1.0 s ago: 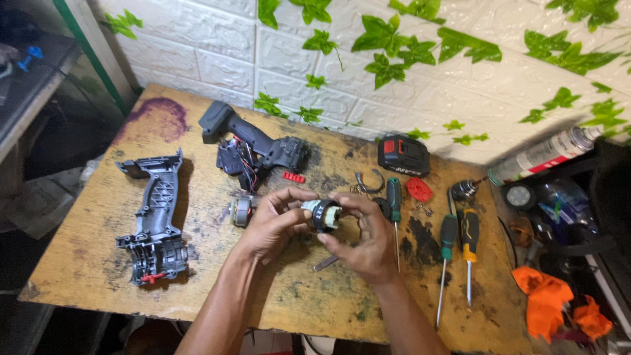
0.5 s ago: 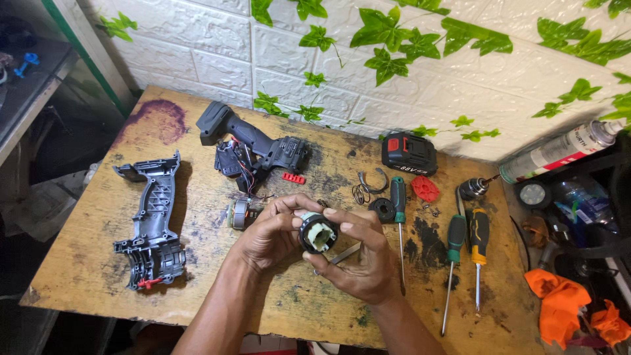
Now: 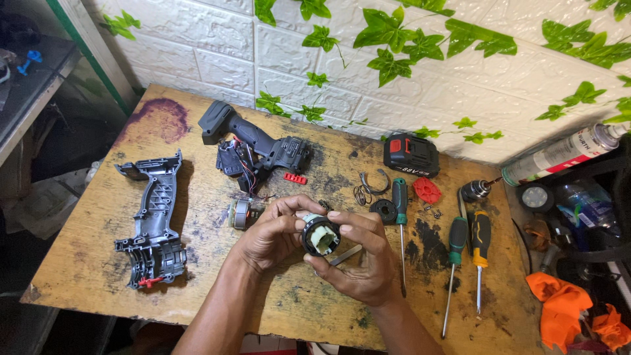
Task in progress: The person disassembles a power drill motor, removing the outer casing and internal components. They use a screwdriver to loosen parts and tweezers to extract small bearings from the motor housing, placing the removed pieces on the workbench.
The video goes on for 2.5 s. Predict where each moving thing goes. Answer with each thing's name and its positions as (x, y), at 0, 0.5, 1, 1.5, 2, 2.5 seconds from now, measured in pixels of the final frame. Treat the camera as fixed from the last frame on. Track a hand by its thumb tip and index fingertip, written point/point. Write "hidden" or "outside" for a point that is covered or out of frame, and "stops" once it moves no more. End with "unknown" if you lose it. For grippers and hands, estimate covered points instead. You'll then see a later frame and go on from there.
black drill clutch ring: (321, 237) (321, 237) (343, 247) (367, 219) (365, 211) (367, 201)
cream plastic gearbox housing: (318, 233) (317, 232) (313, 227) (309, 214) (313, 207) (318, 191)
left hand: (307, 225)/(320, 212) (306, 224)/(320, 211) (302, 219)/(321, 208) (297, 208)/(319, 198) (301, 204)/(317, 188) (306, 199)/(314, 175)
right hand: (310, 258)/(345, 232) (310, 258)/(347, 234) (326, 269)/(381, 249) (358, 241)/(401, 219) (358, 231)/(395, 205) (354, 217)/(396, 193)

